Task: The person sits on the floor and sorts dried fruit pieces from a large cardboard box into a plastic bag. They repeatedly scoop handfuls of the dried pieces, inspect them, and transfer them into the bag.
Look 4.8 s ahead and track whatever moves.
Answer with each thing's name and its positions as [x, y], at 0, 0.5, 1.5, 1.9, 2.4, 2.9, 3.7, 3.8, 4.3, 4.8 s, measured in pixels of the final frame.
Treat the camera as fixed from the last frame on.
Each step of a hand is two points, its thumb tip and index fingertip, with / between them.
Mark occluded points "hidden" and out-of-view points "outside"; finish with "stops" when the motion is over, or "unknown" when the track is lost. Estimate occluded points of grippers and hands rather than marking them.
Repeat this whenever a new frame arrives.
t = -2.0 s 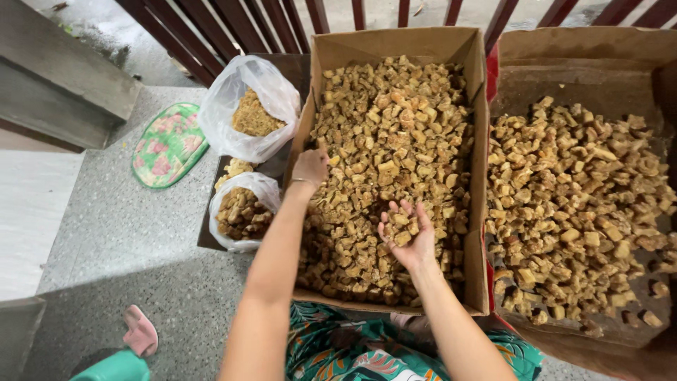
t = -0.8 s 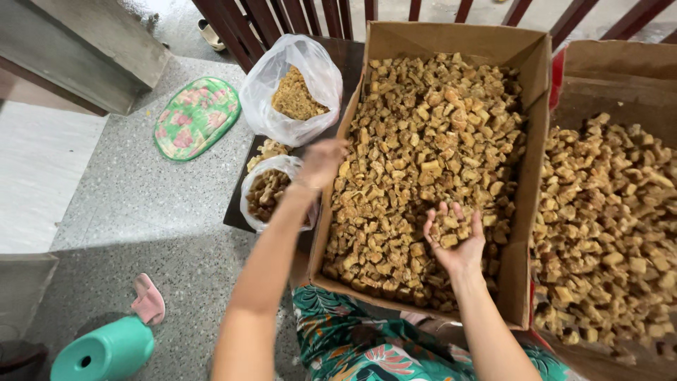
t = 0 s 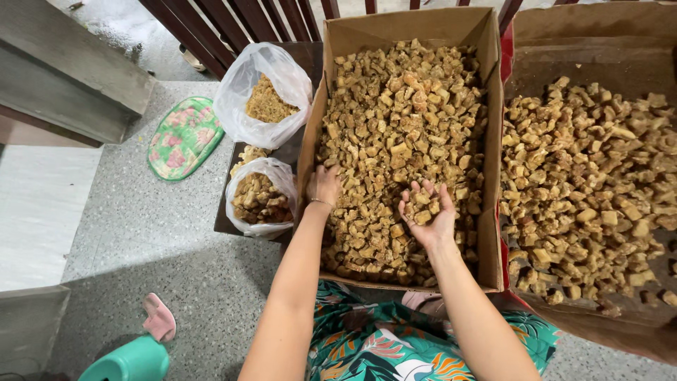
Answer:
large flat tan dried slice: hidden hidden hidden hidden hidden [352, 189] [269, 176] [224, 174] [245, 153] [257, 153]
left hand: [338, 179]/[337, 170] [339, 190]/[333, 168] [250, 182]/[242, 179] [288, 159]/[295, 153] [341, 198]/[349, 176] [342, 187]/[345, 188] [254, 180]/[251, 175] [215, 179]/[211, 179] [240, 150]/[235, 146] [314, 152]/[319, 149]

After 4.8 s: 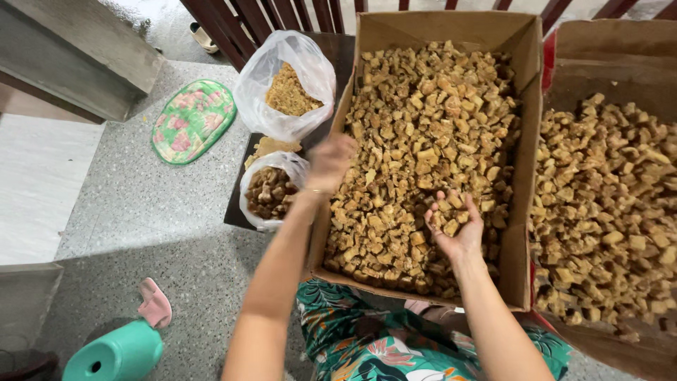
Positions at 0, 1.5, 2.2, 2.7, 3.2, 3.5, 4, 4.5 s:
handful of dried fruit pieces: [450, 213] [450, 216] [458, 215] stops
left hand: [337, 154]/[343, 151] [256, 154]/[252, 153] [409, 245]/[397, 209] [408, 261]/[417, 250] [348, 217]/[350, 209] [359, 211]/[361, 200] [399, 257]/[394, 233] [372, 243]/[376, 231]
right hand: [468, 196]/[454, 194] [466, 198]/[453, 194] [483, 206]/[463, 194] [487, 208]/[467, 196] [489, 209]/[472, 198] [487, 207]/[471, 198] stops

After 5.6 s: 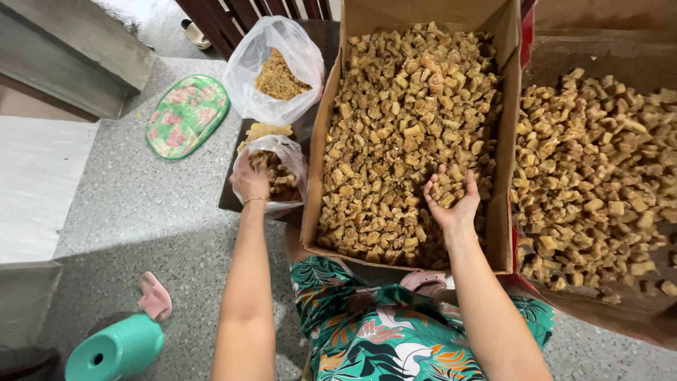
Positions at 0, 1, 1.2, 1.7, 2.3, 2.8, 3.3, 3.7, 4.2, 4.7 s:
square yellow dried fruit chunk: hidden hidden hidden hidden [387, 199] [292, 181] hidden hidden hidden hidden
left hand: [264, 160]/[251, 150] [357, 230]/[352, 217] [364, 207]/[361, 196] [410, 232]/[416, 208] [379, 204]/[389, 195] [286, 188]/[295, 178] [256, 163]/[255, 159] [339, 198]/[345, 172] [355, 201]/[356, 185] [344, 193]/[353, 173]

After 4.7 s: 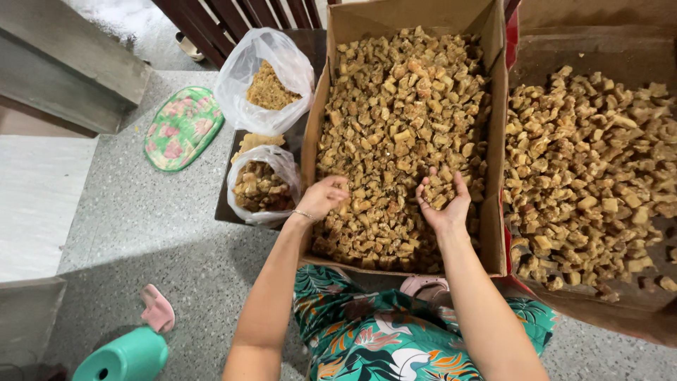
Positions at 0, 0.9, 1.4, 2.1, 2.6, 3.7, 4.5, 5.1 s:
handful of dried fruit pieces: [440, 187] [437, 190] [437, 191] [437, 188] [434, 192] [433, 188] [578, 170] hidden
left hand: [336, 199]/[344, 179] [340, 217]/[343, 216] [302, 206]/[307, 192] [312, 137]/[316, 130] [327, 146]/[324, 147] [404, 156]/[404, 136] [399, 199]/[395, 195] [416, 139]/[423, 128]
right hand: [458, 173]/[446, 168] [454, 175]/[442, 170] [453, 174]/[441, 170] [454, 172]/[442, 168] [451, 174]/[437, 168] [456, 171]/[438, 162] [595, 149]/[604, 141] [462, 162]/[468, 145]

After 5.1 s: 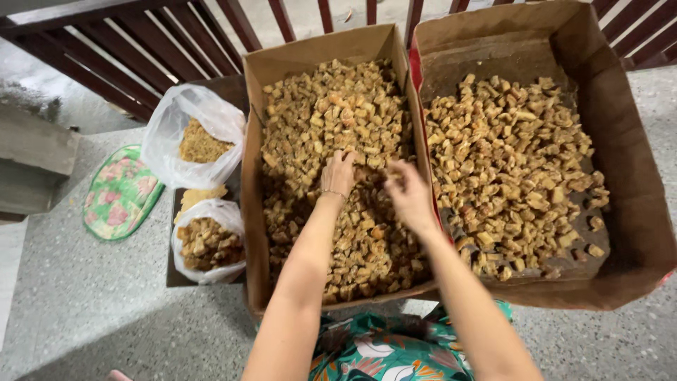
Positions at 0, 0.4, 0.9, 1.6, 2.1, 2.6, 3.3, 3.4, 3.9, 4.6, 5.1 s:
left hand: [349, 166]/[353, 155] [355, 162]/[359, 150] [344, 161]/[343, 155] [179, 199]/[174, 199] [280, 157]/[287, 151] [348, 194]/[338, 175] [346, 166]/[352, 160] [342, 167]/[351, 161] [339, 173]/[338, 161] [344, 171]/[341, 170] [282, 194]/[280, 191]
right hand: [391, 183]/[392, 166] [391, 186]/[391, 176] [388, 186]/[388, 180] stops

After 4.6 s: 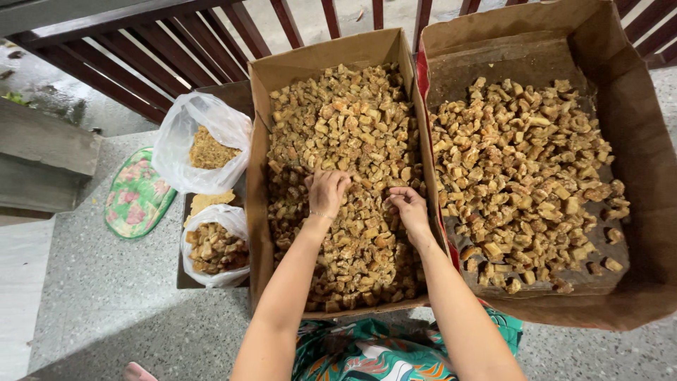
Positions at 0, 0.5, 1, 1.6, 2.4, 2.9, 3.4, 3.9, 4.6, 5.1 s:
left hand: [347, 179]/[345, 177] [285, 202]/[283, 198] [192, 200]/[190, 199] [353, 197]/[339, 169] [316, 245]/[321, 223] [320, 240]/[323, 219] [333, 220]/[338, 206] [375, 223]/[372, 212] [378, 187]/[386, 181] [381, 197]/[383, 186]
right hand: [393, 196]/[391, 191] [395, 196]/[393, 192] [398, 197]/[395, 193] [389, 188]/[391, 175] [338, 255]/[331, 238] [341, 254]/[360, 224] [404, 210]/[384, 184] [395, 253]/[386, 238] [400, 198]/[403, 191] [405, 206]/[402, 192]

